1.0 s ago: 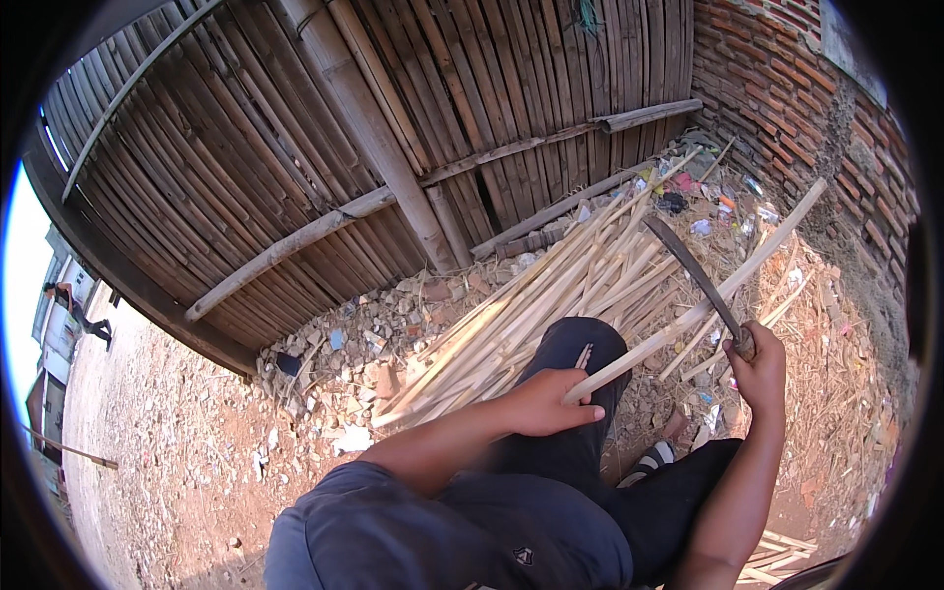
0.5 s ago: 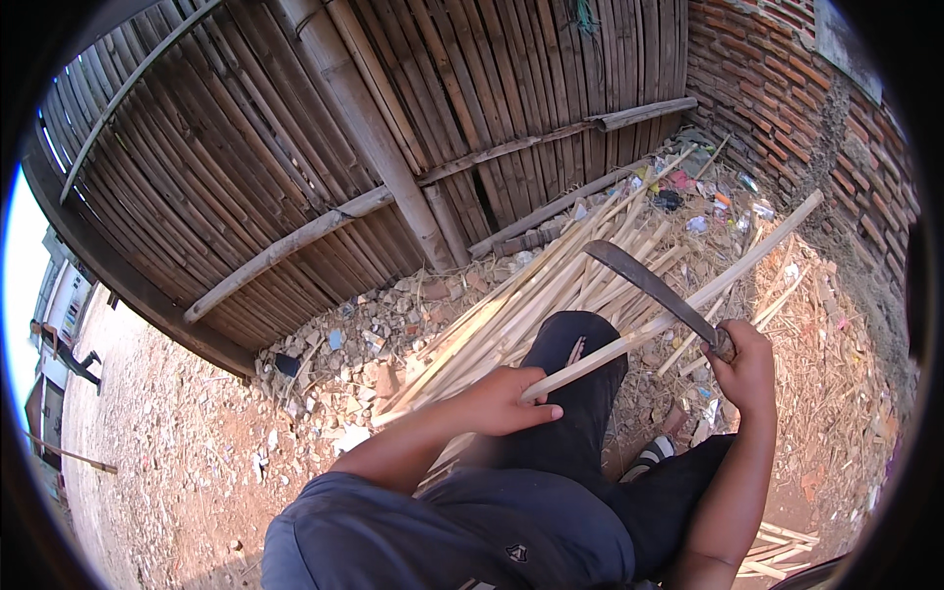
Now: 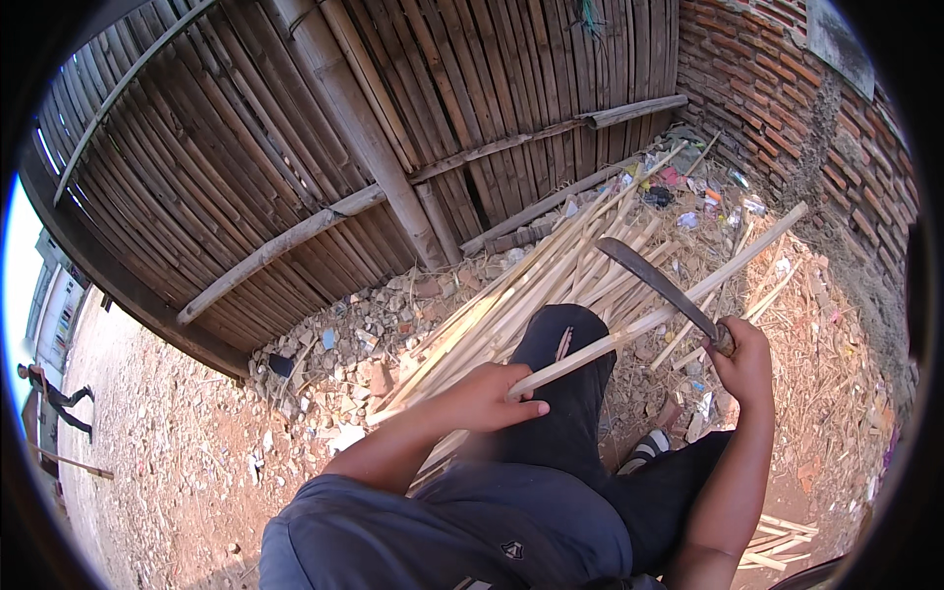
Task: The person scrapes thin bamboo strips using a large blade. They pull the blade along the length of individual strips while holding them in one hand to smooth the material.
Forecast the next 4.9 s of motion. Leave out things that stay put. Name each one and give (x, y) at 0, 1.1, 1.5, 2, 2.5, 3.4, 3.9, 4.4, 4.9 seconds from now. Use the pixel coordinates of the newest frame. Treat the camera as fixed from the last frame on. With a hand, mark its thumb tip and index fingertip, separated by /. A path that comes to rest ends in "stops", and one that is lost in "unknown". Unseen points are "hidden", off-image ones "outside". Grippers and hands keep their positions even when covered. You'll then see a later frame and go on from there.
large machete with wooden handle: (674, 294) (666, 305) (719, 259) (761, 235) (744, 253) (662, 312) (680, 291) (693, 289) (671, 293)
long pale bamboo strip: (634, 330) (642, 328) (655, 330) (647, 333) (657, 348) (642, 322) (643, 322) (657, 317) (642, 305)
left hand: (544, 412)/(524, 398) (546, 412)/(526, 403) (560, 417)/(540, 408) (558, 424)/(541, 411) (573, 401)/(555, 366) (599, 384)/(589, 383) (598, 388)/(585, 380) (602, 392)/(591, 379) (587, 381)/(574, 367)
right hand: (707, 345)/(719, 328) (711, 350)/(723, 332) (712, 340)/(720, 323) (716, 295)/(718, 295) (704, 315)/(705, 309) (703, 365)/(713, 351) (707, 353)/(717, 338) (716, 352)/(727, 344) (701, 354)/(713, 340)

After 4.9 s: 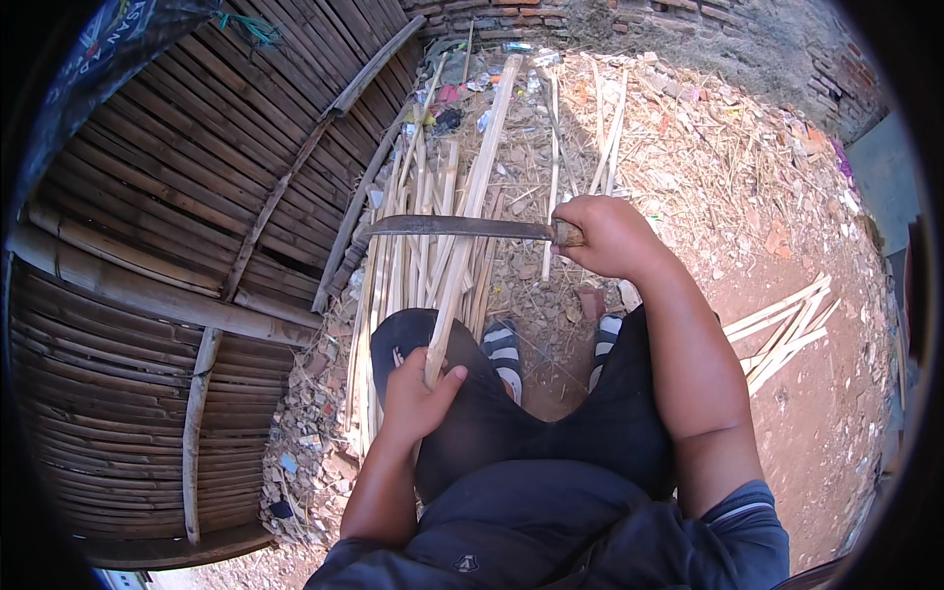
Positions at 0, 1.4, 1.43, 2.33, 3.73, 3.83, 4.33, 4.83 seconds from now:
large machete with wooden handle: (476, 227) (493, 195) (493, 197) (507, 186) (499, 185) (505, 182) (500, 185) (499, 198)
right hand: (556, 258)/(560, 234) (573, 234)/(574, 211) (573, 236)/(574, 213) (577, 233)/(583, 209) (569, 235)/(574, 212) stops

